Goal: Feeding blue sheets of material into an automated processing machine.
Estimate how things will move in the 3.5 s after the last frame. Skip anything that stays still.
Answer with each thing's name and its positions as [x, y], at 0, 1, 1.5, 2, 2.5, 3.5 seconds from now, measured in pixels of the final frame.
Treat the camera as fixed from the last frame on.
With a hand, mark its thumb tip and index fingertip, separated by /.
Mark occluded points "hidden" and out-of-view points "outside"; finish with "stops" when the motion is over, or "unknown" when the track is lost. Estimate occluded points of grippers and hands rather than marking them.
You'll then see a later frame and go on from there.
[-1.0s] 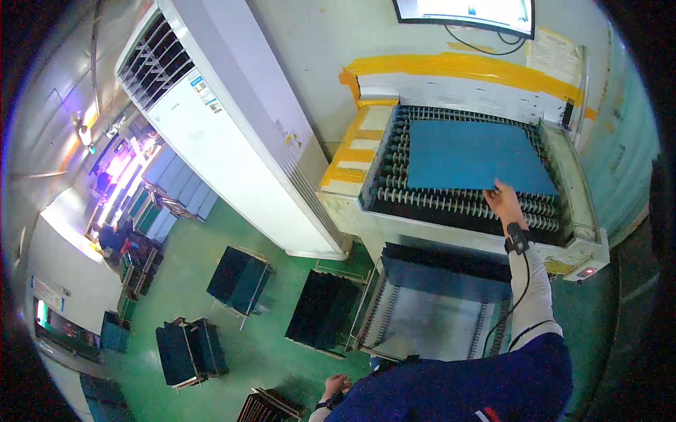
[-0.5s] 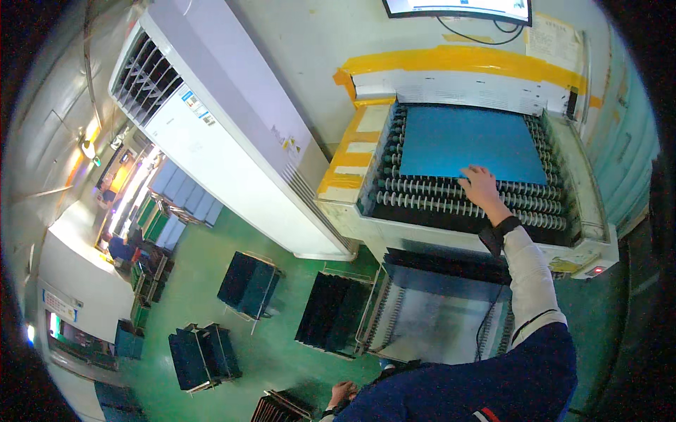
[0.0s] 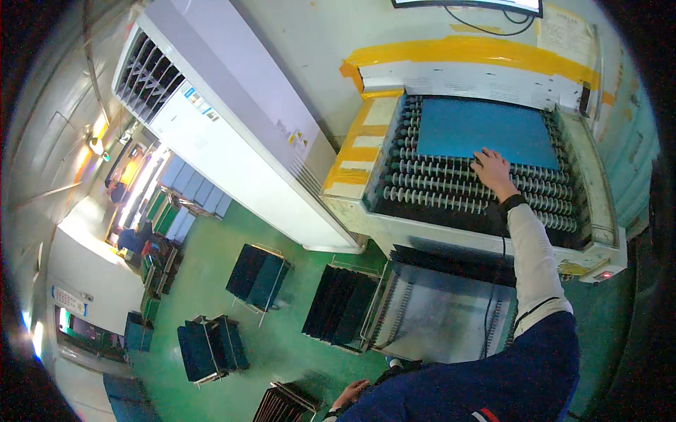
left hand: [369, 390]/[367, 380] [374, 389]/[373, 394] [345, 384]/[341, 386] [324, 362]/[306, 355] [323, 347]/[293, 343] [334, 361]/[305, 360]
right hand: [475, 167]/[478, 154] [478, 161]/[481, 147] [439, 251]/[434, 241] [450, 292]/[446, 277] [456, 297]/[453, 281] [464, 290]/[460, 275]

